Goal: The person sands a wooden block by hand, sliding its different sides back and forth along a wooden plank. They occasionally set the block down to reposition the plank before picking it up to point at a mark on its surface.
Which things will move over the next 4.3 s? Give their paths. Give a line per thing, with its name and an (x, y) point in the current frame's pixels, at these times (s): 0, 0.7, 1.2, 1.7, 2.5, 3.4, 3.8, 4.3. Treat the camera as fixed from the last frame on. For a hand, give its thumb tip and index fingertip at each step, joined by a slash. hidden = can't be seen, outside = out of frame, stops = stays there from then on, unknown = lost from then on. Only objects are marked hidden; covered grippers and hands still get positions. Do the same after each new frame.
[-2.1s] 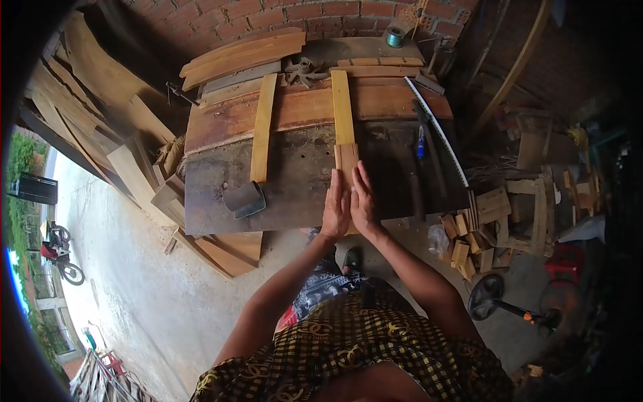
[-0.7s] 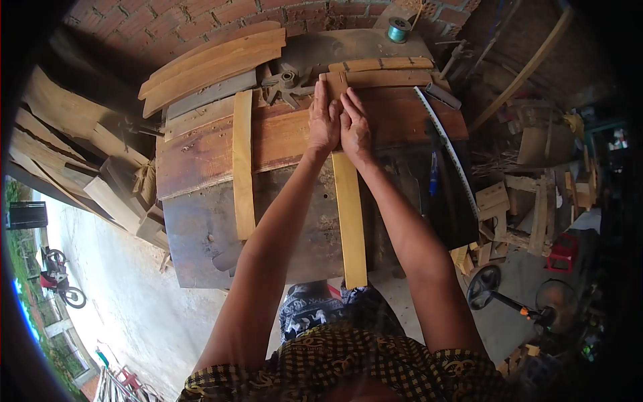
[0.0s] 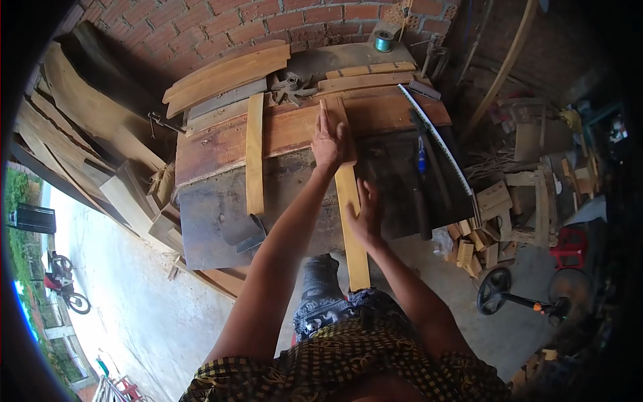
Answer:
wooden block: (339, 129) (288, 165) (311, 180) (349, 186) (346, 181) (328, 120) (326, 102) (353, 202)
long yellow wooden plank: (347, 187) (346, 160) (345, 163) stops
left hand: (344, 126)/(319, 106) (299, 178)/(266, 158) (320, 198)/(290, 174) (345, 194)/(326, 177) (357, 264)/(340, 231) (356, 260)/(341, 234) stops
right hand: (349, 203)/(361, 181) (341, 185)/(351, 159) (341, 179)/(351, 158) (360, 196)/(365, 178) (336, 198)/(353, 163) (319, 131)/(332, 102) (314, 106)/(330, 80) (345, 221)/(355, 185)

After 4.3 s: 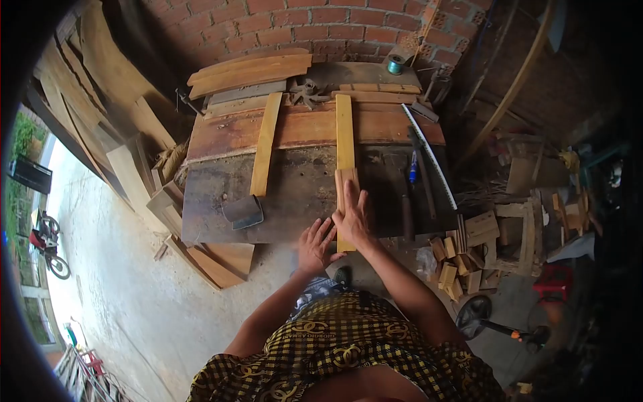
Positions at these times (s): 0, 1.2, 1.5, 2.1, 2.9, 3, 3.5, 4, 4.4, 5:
wooden block: (347, 196) (339, 110) (339, 110) (338, 111) (346, 116) (342, 118) (340, 121) (343, 126) stops
left hand: (344, 254)/(336, 227) (283, 236)/(293, 224) (292, 242)/(277, 229) (295, 282)/(289, 281) (305, 270)/(307, 267) (310, 265)/(313, 262) (248, 228)/(291, 240) (194, 240)/(230, 257) (216, 232)/(242, 237) (210, 225)/(217, 229)
right hand: (338, 213)/(351, 181) (327, 110)/(344, 91) stops

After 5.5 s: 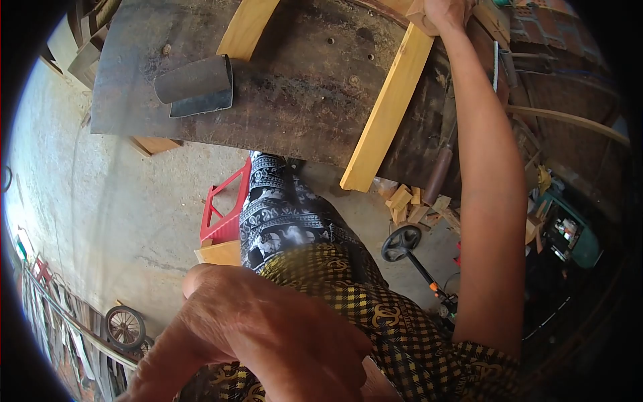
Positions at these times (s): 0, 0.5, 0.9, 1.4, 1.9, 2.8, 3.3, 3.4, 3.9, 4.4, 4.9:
wooden block: (420, 14) outside outside (416, 117) (442, 19) (400, 141) (399, 143) (402, 130) outside (447, 12) (410, 134)
long yellow wooden plank: (399, 86) (405, 74) (403, 75) (410, 62) (401, 74) (403, 67) (410, 66) (411, 62) (410, 60) (405, 78) (413, 60)
right hand: outside outside outside (388, 133)/(434, 103) (423, 21)/(456, 8) (374, 152)/(420, 122) (370, 162)/(420, 133) (374, 150)/(424, 120) outside (424, 13)/(460, 5) (381, 153)/(428, 123)

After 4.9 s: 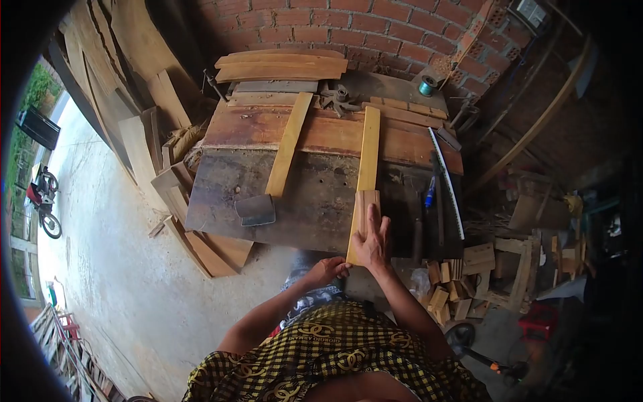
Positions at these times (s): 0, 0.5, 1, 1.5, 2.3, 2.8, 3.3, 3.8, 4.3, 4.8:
wooden block: (368, 215) (372, 120) (369, 185) (367, 180) (370, 139) (365, 225) (368, 118) (366, 175) (366, 184) (370, 120)
long yellow wooden plank: (368, 175) (367, 179) (364, 178) (366, 152) (364, 190) (366, 181) (368, 178) (361, 202) (368, 156) (366, 179)
right hand: (357, 233)/(373, 204) (362, 125)/(380, 108) (358, 201)/(373, 173) (358, 194)/(373, 166) (358, 149)/(375, 127) (356, 245)/(369, 216) (359, 128)/(374, 109) (356, 188)/(371, 161) (357, 196)/(371, 169) (361, 124)/(378, 105)

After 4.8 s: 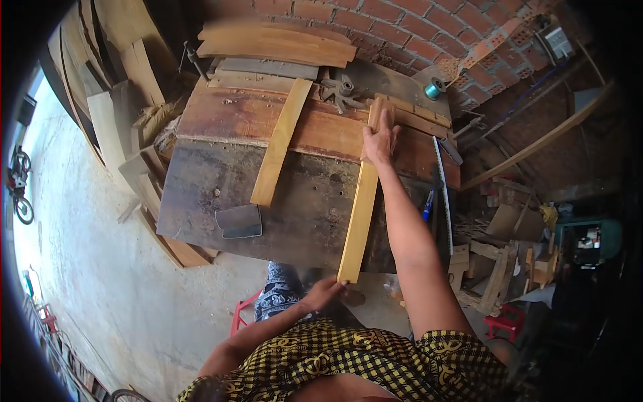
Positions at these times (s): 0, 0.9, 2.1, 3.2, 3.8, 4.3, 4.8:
wooden block: (378, 125) (370, 213) (384, 130) (378, 140) (375, 163) (378, 137) (374, 177)
long yellow wooden plank: (365, 190) (372, 178) (353, 194) (365, 197) (359, 203) (363, 194) (361, 206)
right hand: (368, 127)/(388, 109) (356, 230)/(377, 202) (370, 143)/(391, 120) (368, 151)/(384, 125) (366, 179)/(379, 149) (367, 154)/(383, 128) (369, 193)/(375, 164)

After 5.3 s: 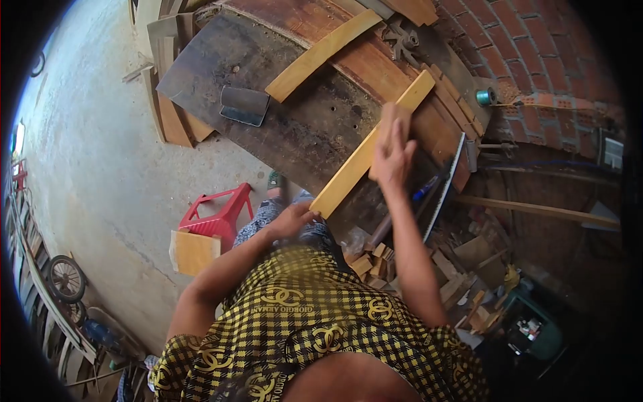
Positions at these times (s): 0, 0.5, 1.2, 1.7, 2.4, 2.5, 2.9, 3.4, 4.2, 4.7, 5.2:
wooden block: (391, 133) (406, 106) (369, 160) (428, 97) (433, 97) (433, 97) (432, 95) (425, 96) (356, 167) (411, 112) (376, 154)
long yellow wooden plank: (367, 153) (372, 146) (383, 132) (380, 134) (375, 131) (374, 130) (373, 135) (378, 138) (382, 138) (371, 149) (386, 130)
left hand: (317, 212)/(321, 212) (316, 212)/(320, 211) (310, 215)/(311, 208) (306, 205)/(312, 201) (309, 212)/(311, 207) (312, 209)/(310, 204) (319, 207)/(315, 207) (323, 208)/(318, 211) (313, 215)/(312, 213) stops
right hand: (380, 145)/(399, 122) (397, 109)/(417, 91) (352, 176)/(377, 149) (414, 94)/(444, 92) (414, 98)/(445, 96) (416, 98)/(446, 96) (417, 96)/(447, 93) (414, 95)/(443, 91) (338, 180)/(372, 160) (400, 109)/(428, 103) (358, 162)/(391, 145)

